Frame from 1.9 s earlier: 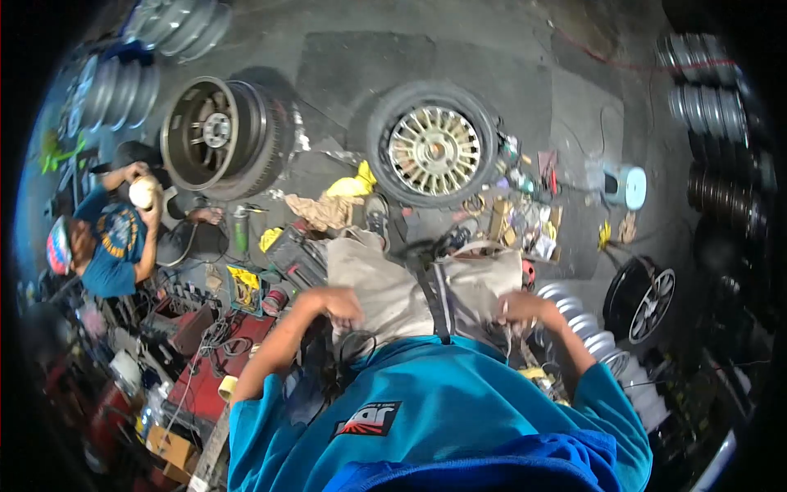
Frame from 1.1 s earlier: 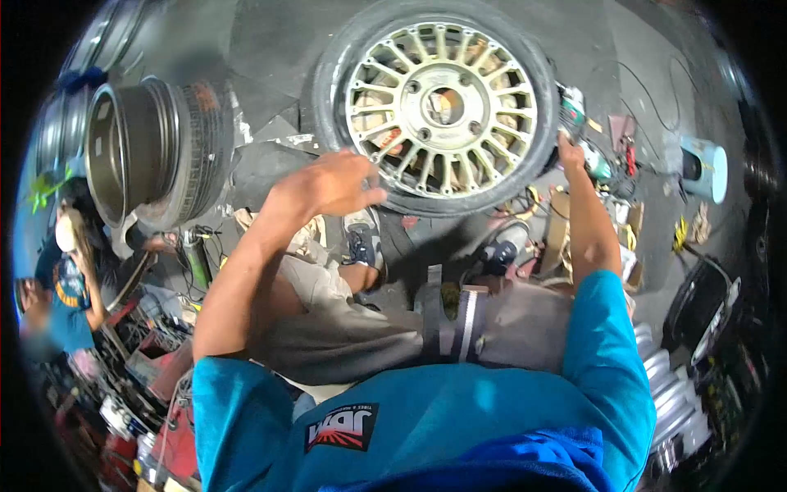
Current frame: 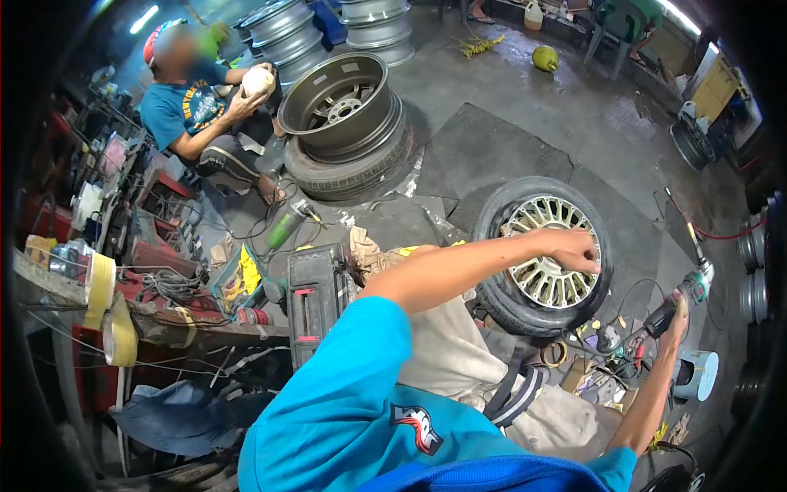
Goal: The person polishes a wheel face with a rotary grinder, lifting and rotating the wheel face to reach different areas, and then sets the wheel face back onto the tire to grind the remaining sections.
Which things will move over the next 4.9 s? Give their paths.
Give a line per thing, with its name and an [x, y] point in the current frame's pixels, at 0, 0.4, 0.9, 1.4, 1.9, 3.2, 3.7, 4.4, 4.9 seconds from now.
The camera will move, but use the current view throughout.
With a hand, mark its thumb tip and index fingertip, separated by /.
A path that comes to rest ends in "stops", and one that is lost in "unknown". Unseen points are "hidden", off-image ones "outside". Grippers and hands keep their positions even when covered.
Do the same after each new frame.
pale gold multi-spoke wheel face: [552, 251] [552, 251] [552, 251] [552, 251] [552, 251] [565, 253] [606, 277] [558, 237] [549, 234]
green and black angle grinder with long shaft: [682, 299] [654, 273] [625, 232] [629, 243] [631, 247] [646, 313] [661, 332] [643, 327] [613, 318]
left hand: [597, 273]/[588, 267] [631, 277]/[622, 256] [631, 249]/[621, 232] [636, 260]/[630, 243] [637, 263]/[630, 247] [536, 230]/[528, 232] [632, 252]/[617, 244] [573, 194]/[563, 191] [567, 183]/[561, 180]
right hand: [676, 293]/[672, 294] [657, 275]/[645, 268] [608, 253]/[619, 239] [609, 260]/[622, 244] [611, 259]/[627, 244] [633, 310]/[633, 304] [656, 323]/[659, 321] [640, 318]/[646, 311] [603, 310]/[609, 306]

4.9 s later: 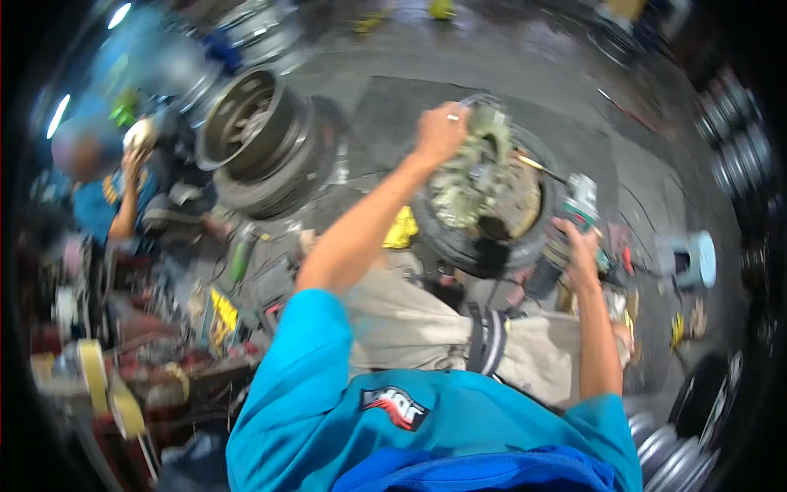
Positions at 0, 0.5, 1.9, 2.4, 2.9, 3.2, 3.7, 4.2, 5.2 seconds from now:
pale gold multi-spoke wheel face: [471, 166] [489, 164] [488, 167] [488, 166] [491, 167] [494, 169] [499, 172] [497, 166] [503, 168]
green and black angle grinder with long shaft: [569, 226] [550, 223] [544, 220] [541, 229] [543, 226] [548, 218] [551, 221] [545, 231] [554, 230]
left hand: [467, 110]/[463, 110] [482, 114]/[475, 110] [485, 120]/[481, 117] [491, 113]/[484, 110] [492, 114]/[486, 112] [496, 120]/[490, 117] [503, 121]/[496, 116] [504, 111]/[497, 111] [519, 119]/[509, 115]
right hand: [557, 222]/[564, 216] [538, 220]/[548, 210] [534, 215]/[534, 214] [528, 229]/[548, 216] [530, 227]/[547, 213] [538, 214]/[544, 208] [541, 217]/[544, 213] [533, 233]/[554, 217] [546, 226]/[555, 220]

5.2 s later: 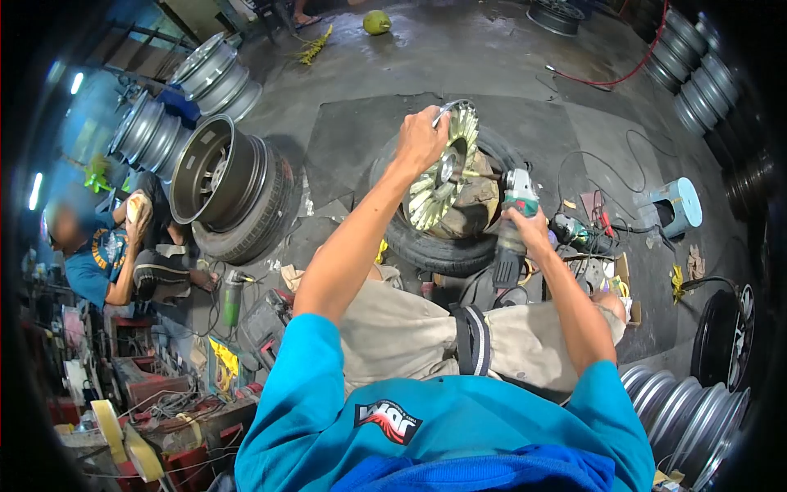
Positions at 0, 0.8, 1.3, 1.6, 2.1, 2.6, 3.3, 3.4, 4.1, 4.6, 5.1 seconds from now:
pale gold multi-spoke wheel face: [445, 166] [446, 165] [447, 156] [447, 159] [445, 160] [439, 162] [446, 159] [446, 160] [448, 160] [469, 157] [449, 165]
green and black angle grinder with long shaft: [518, 214] [533, 220] [511, 204] [515, 201] [512, 202] [515, 204] [508, 215] [509, 210] [513, 204] [535, 218] [532, 231]
left hand: [451, 115]/[442, 113] [434, 148]/[432, 121] [443, 126]/[441, 104] [443, 129]/[440, 107] [441, 130]/[438, 105] [441, 132]/[436, 108] [442, 128]/[438, 105] [443, 130]/[439, 108] [444, 132]/[439, 107] [477, 131]/[468, 102] [427, 148]/[417, 144]
right hand: [508, 212]/[516, 204] [521, 219]/[531, 208] [502, 206]/[510, 197] [500, 201]/[508, 193] [499, 203]/[509, 194] [503, 204]/[510, 192] [496, 218]/[512, 203] [497, 212]/[511, 197] [503, 201]/[512, 193] [526, 217]/[539, 208] [522, 231]/[538, 217]

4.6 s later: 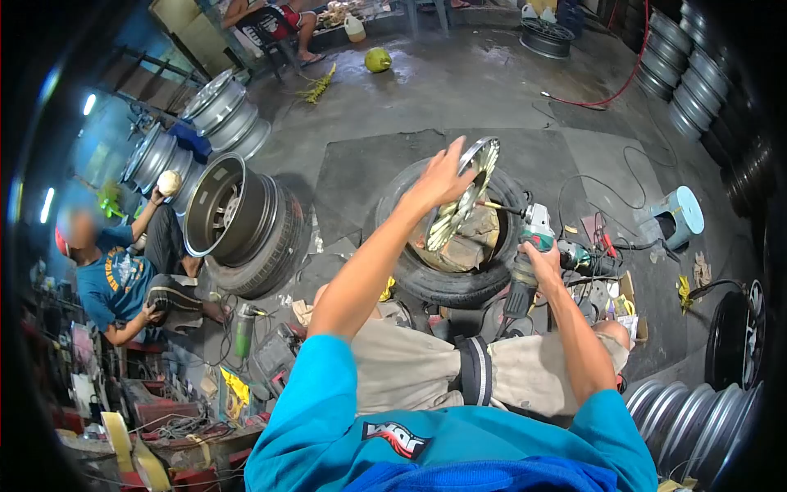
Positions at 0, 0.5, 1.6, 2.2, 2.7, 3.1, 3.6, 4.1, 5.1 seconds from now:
pale gold multi-spoke wheel face: [464, 194] [446, 203] [436, 197] stops
green and black angle grinder with long shaft: [532, 247] [529, 260] [501, 229] [502, 228] [500, 236] [499, 236] [501, 232] [504, 227] [505, 237]
left hand: [470, 169]/[460, 141] [424, 188]/[415, 184] [424, 148]/[423, 149] [426, 149]/[425, 153] [419, 148]/[419, 150] stops
right hand: [523, 247]/[536, 237] [520, 261]/[535, 246] [489, 230]/[503, 218] [490, 226]/[499, 218] [488, 241]/[507, 221] [489, 241]/[508, 222] [488, 234]/[502, 219] [492, 227]/[506, 218] [492, 236]/[507, 227]

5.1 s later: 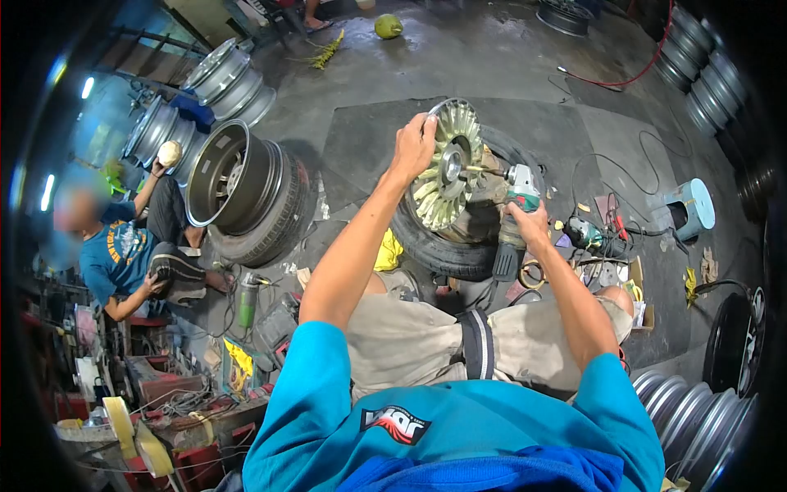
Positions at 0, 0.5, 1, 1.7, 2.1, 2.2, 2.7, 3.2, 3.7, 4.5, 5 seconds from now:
green and black angle grinder with long shaft: [520, 209] [526, 220] [509, 235] [517, 221] [515, 228] [510, 239] [507, 242] [503, 246] [509, 239] [509, 237] [516, 222]
right hand: [507, 207]/[522, 200] [512, 217]/[531, 209] [498, 232]/[515, 223] [503, 220]/[525, 211] [503, 227]/[520, 219] [500, 236]/[511, 229] [499, 237]/[503, 235] [495, 241]/[495, 241] [499, 233]/[516, 228] [496, 236]/[514, 228] [504, 219]/[525, 215]

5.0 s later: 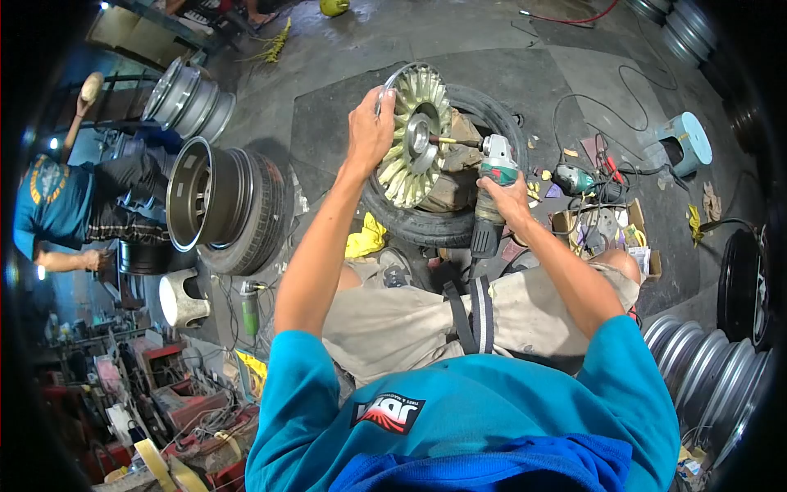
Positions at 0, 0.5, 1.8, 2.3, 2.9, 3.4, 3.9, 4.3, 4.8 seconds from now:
green and black angle grinder with long shaft: [496, 183] [491, 204] [531, 198] [497, 179] [499, 186] [494, 199] [483, 211] [500, 178] [501, 169]
left hand: [390, 92]/[388, 90] [380, 89]/[379, 89] [395, 108]/[384, 98] [386, 94]/[384, 80] [383, 98]/[383, 81] [387, 99]/[385, 80] [389, 99]/[389, 80] stops
right hand: [481, 184]/[505, 173] [478, 198]/[481, 196] [519, 198]/[535, 181] [483, 180]/[506, 164] [483, 187]/[504, 174] [483, 196]/[491, 187] [474, 208]/[481, 201] [483, 177]/[508, 167] [484, 169]/[516, 157]

